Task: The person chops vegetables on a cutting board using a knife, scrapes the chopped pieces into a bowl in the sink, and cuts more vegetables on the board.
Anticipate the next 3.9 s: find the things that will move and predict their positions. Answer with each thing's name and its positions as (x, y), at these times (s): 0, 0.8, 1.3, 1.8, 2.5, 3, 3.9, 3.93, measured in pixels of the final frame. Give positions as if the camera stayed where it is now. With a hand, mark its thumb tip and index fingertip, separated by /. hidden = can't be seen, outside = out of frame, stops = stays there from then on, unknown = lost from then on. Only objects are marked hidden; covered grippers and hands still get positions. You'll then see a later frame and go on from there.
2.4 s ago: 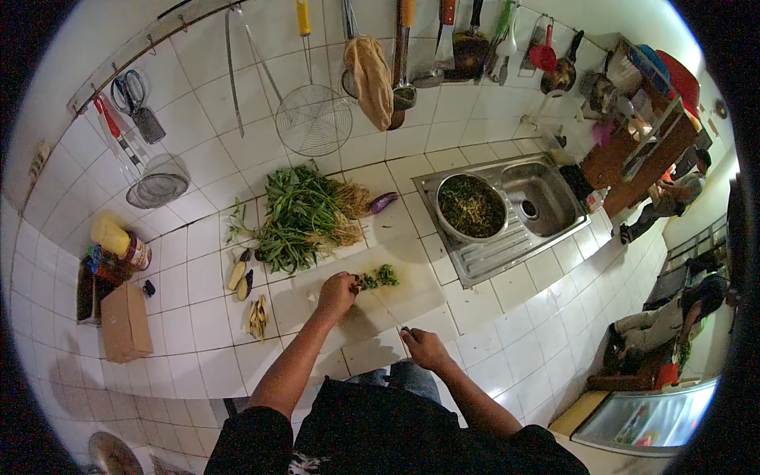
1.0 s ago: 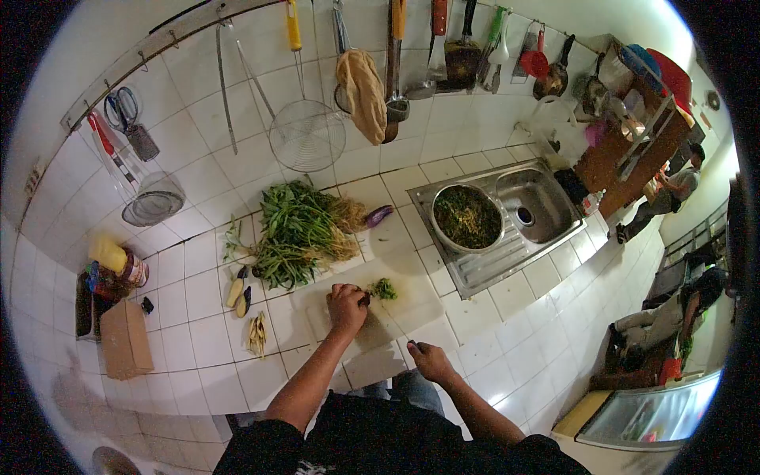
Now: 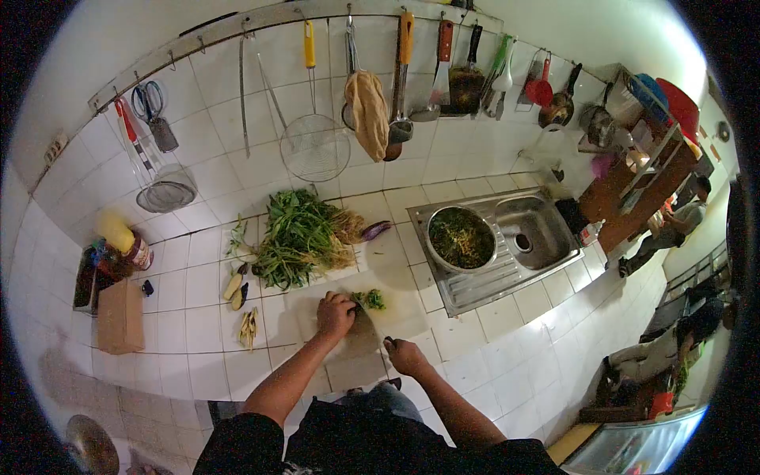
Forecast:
kitchen knife with black handle: (379, 329) (384, 333) (390, 330) (380, 340) (369, 328) (397, 302) (423, 282) (427, 280)
white plastic cutting board: (361, 316) (361, 316) (361, 316) (361, 316) (359, 315) (346, 324) (423, 254) (425, 255)
small bunch of chopped greens: (369, 299) (369, 300) (370, 300) (370, 300) (370, 300) (363, 308) (441, 235) (443, 236)
left hand: (352, 311)/(352, 305) (351, 310)/(348, 303) (355, 310)/(352, 303) (333, 308)/(330, 304) (306, 339)/(289, 325) (298, 341)/(288, 334) (368, 285)/(355, 272) (371, 285)/(358, 272)
right hand: (386, 341)/(393, 350) (395, 344)/(401, 355) (402, 343)/(410, 352) (394, 348)/(399, 357) (383, 345)/(392, 352) (404, 323)/(413, 333) (446, 312)/(450, 320) (451, 308)/(454, 316)

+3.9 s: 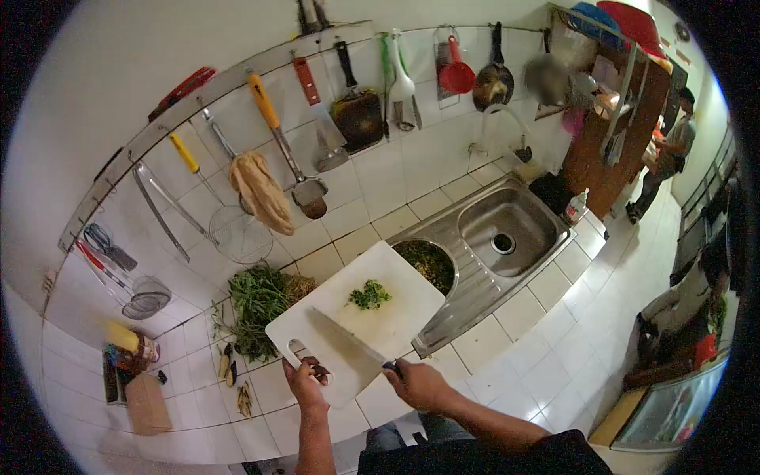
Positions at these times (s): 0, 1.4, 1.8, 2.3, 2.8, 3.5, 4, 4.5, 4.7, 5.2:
kitchen knife with black handle: (360, 346) (426, 288) (419, 284) (436, 276) (436, 280) (399, 325) (417, 325) (460, 307) (459, 303) (452, 297)
white plastic cutting board: (356, 318) (345, 314) (335, 319) (351, 305) (349, 300) (319, 379) stops
left hand: (306, 361)/(295, 350) (306, 358)/(297, 349) (296, 376)/(284, 366) (314, 349)/(301, 340) (314, 349)/(301, 340) (275, 420)/(263, 405) (385, 327)/(338, 301) (441, 283)/(396, 251) (424, 267)/(387, 249) (436, 275)/(406, 256)
right hand: (387, 371)/(401, 373) (439, 309)/(449, 316) (443, 312)/(450, 310) (445, 293)/(449, 301) (444, 298)/(453, 308) (424, 353)/(434, 347) (437, 356)/(446, 351) (474, 339)/(480, 334) (474, 332)/(479, 328) (470, 326)/(474, 320)

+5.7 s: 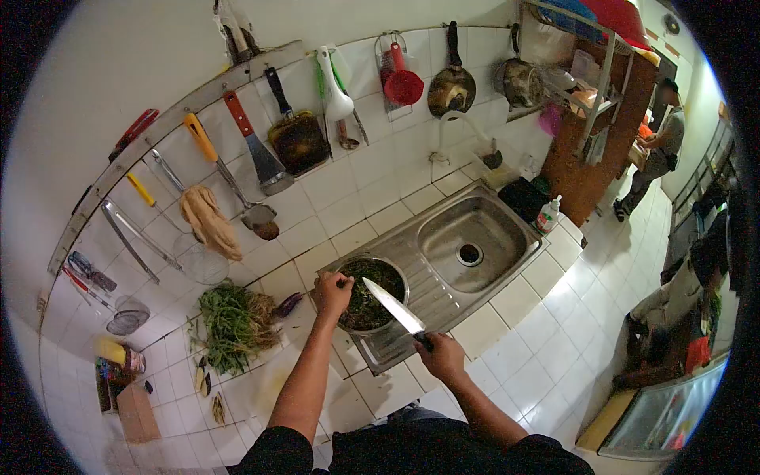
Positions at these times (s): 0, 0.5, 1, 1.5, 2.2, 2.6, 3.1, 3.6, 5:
kitchen knife with black handle: (400, 313) (380, 323) (391, 325) (383, 330) (369, 377) (378, 391) (332, 396) (277, 398) (286, 395)
small bunch of eggplant strips: hidden hidden hidden hidden hidden hidden hidden (216, 409) (247, 408)
left hand: (352, 279)/(345, 281) (368, 304)/(330, 271) (350, 300)/(340, 295) (348, 318)/(344, 322) (307, 326)/(302, 326) (334, 302)/(333, 296) (249, 390)/(249, 389) (214, 414)/(211, 412) (251, 408)/(250, 405)
right hand: (417, 344)/(425, 342) (406, 336)/(395, 357) (414, 340)/(403, 360) (401, 344)/(393, 361) (382, 397)/(372, 410) (387, 411)/(376, 420) (343, 413)/(342, 424) (288, 411)/(294, 421) (298, 412)/(303, 421)

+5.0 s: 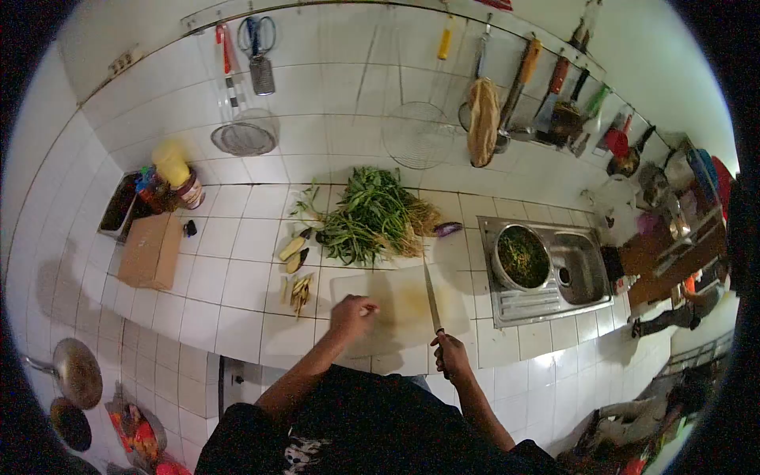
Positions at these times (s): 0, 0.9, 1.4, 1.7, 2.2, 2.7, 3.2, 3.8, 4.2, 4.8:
kitchen knife with black handle: (435, 312) (414, 336) (420, 329) (424, 326) (420, 332) (415, 329) (436, 324) (464, 330) (473, 323) (488, 313)
small bunch of eggplant strips: (367, 310) (392, 310) (395, 303) (396, 302) (394, 305) (395, 305) (400, 305) (420, 302) (424, 296) hidden
left hand: (375, 311)/(374, 307) (395, 314)/(393, 308) (397, 309)/(395, 300) (399, 308)/(397, 297) (395, 307)/(395, 301) (394, 308)/(394, 301) (402, 306)/(401, 301) (422, 305)/(421, 300) (429, 299)/(427, 296) (527, 262)/(523, 257)
right hand: (441, 334)/(435, 345) (424, 360)/(424, 371) (428, 356)/(424, 366) (432, 353)/(427, 364) (428, 358)/(427, 368) (424, 352)/(427, 359) (442, 349)/(439, 358) (470, 352)/(466, 359) (483, 342)/(476, 349) (496, 330)/(490, 333)

